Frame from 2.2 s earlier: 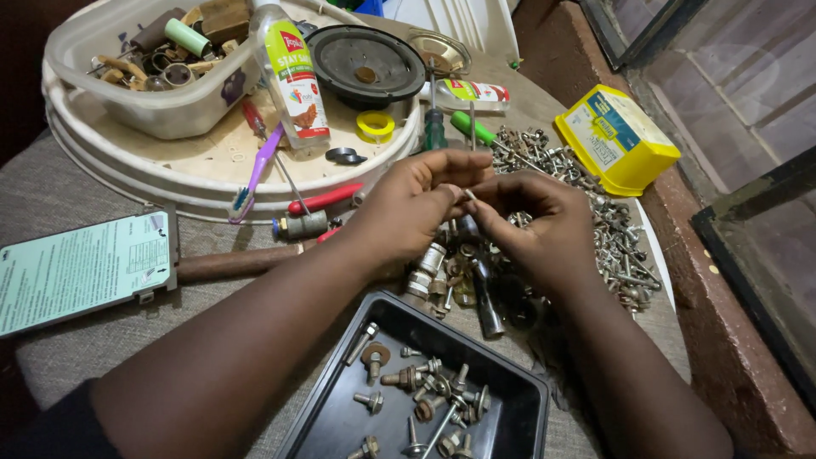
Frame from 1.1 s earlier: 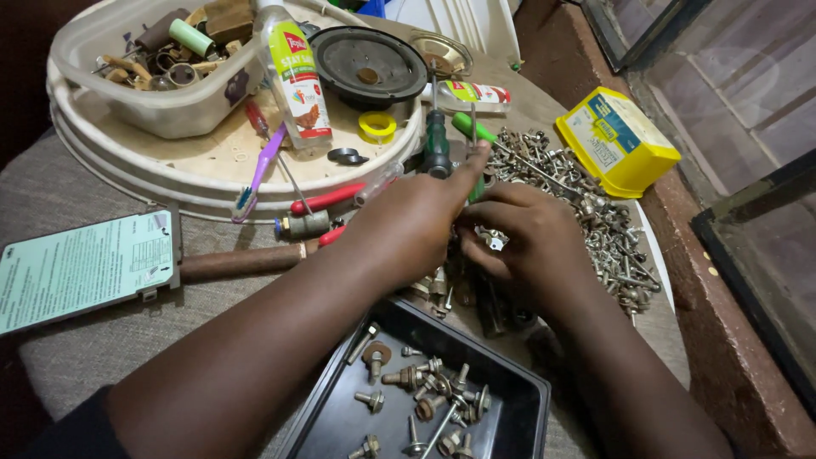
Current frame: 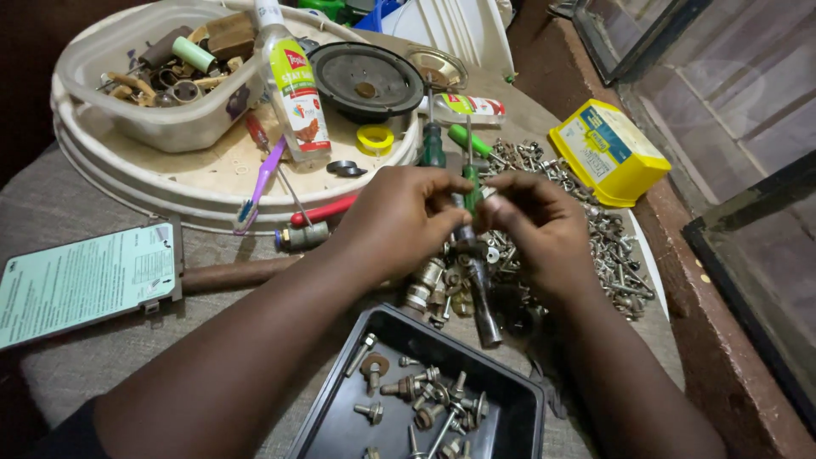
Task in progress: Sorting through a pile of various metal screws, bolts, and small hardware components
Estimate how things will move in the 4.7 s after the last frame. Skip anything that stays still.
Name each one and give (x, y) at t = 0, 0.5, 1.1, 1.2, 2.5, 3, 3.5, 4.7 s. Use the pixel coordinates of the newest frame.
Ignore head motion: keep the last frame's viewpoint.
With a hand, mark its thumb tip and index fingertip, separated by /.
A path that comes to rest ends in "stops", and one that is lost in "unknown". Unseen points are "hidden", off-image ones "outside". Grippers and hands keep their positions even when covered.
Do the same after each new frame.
small silver bolt with nut: (488, 194) (495, 191) (503, 193) (503, 195) (500, 210) (498, 213) (497, 224) (497, 226)
left hand: (461, 216)/(469, 191) (486, 215)/(490, 192) (484, 204)/(497, 195) (486, 205)/(499, 194) (483, 211)/(494, 207) (480, 212)/(497, 209) (481, 220)/(498, 215) (483, 221)/(500, 216)
right hand: (490, 205)/(487, 181) (507, 195)/(503, 182) (513, 194)/(514, 179) (516, 192)/(516, 177) (516, 209)/(507, 194) (516, 210)/(509, 199) (523, 197)/(504, 233) (510, 221)/(504, 224)

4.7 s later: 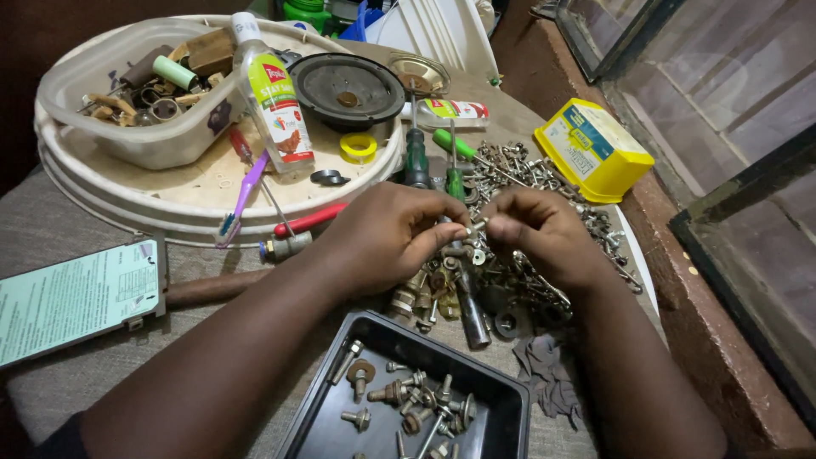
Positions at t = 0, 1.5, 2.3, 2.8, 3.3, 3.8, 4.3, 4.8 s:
small silver bolt with nut: (476, 227) (476, 233) (478, 237) (474, 215) (469, 218) (470, 219) (467, 215) (461, 215)
left hand: (459, 223)/(476, 217) (462, 229)/(478, 224) (463, 236)/(477, 229) (455, 218)/(463, 223) (453, 218)/(460, 213) (458, 225)/(464, 221) (448, 221)/(451, 208) (448, 222)/(455, 208)
right hand: (489, 221)/(485, 224) (514, 192)/(491, 255) (481, 237)/(475, 230) (478, 216)/(475, 205) (479, 214)/(480, 222) (484, 208)/(483, 233) (474, 214)/(470, 200) (479, 215)/(472, 202)

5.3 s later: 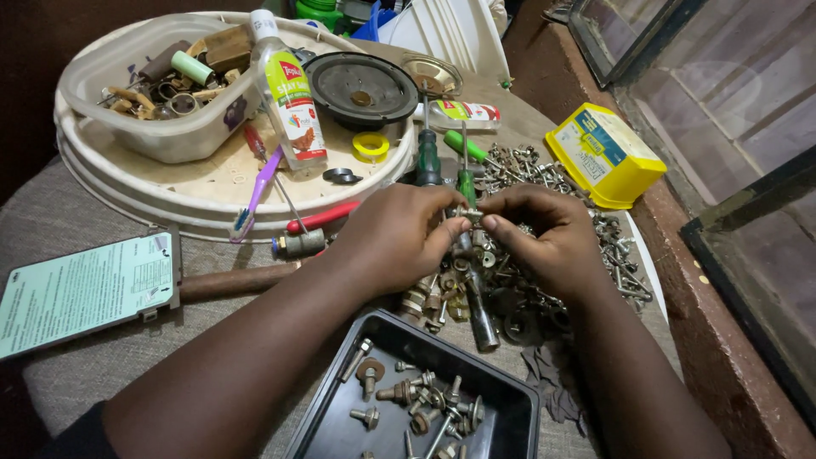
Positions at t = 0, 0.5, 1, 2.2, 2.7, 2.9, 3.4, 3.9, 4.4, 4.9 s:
left hand: (460, 221)/(465, 205) (465, 221)/(470, 211) (465, 215)/(468, 214) (463, 214)/(478, 211) (465, 218)/(480, 210) (463, 216)/(482, 209) (466, 219)/(479, 215) (467, 219)/(480, 215) (467, 219)/(479, 222) (467, 222)/(476, 226)
right hand: (485, 219)/(483, 208) (500, 208)/(500, 199) (490, 218)/(489, 209) (505, 203)/(495, 233) (489, 223)/(488, 220) (489, 221)/(486, 207) (512, 201)/(490, 225) (489, 229)/(490, 208) (491, 226)/(485, 227) (495, 212)/(487, 236)

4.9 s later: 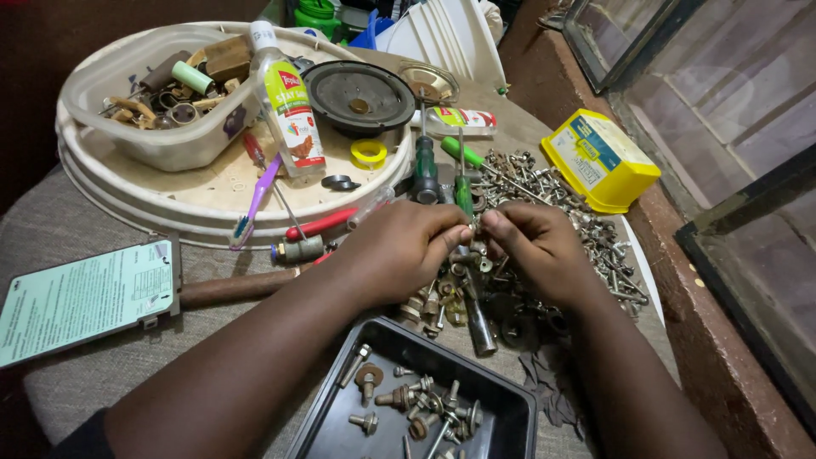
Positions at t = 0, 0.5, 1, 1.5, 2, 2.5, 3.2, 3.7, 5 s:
left hand: (464, 228)/(473, 232) (466, 230)/(471, 236) (463, 228)/(464, 237) (466, 230)/(462, 244) (462, 228)/(464, 231) (468, 214)/(470, 208) (466, 223)/(480, 211) (474, 221)/(484, 220) (465, 211)/(480, 202)
right hand: (492, 218)/(484, 242) (482, 223)/(481, 257) (477, 230)/(475, 230) (487, 226)/(472, 240) (479, 232)/(476, 218) (485, 220)/(478, 210) (486, 222)/(479, 228) (490, 216)/(483, 247) (484, 216)/(477, 207)

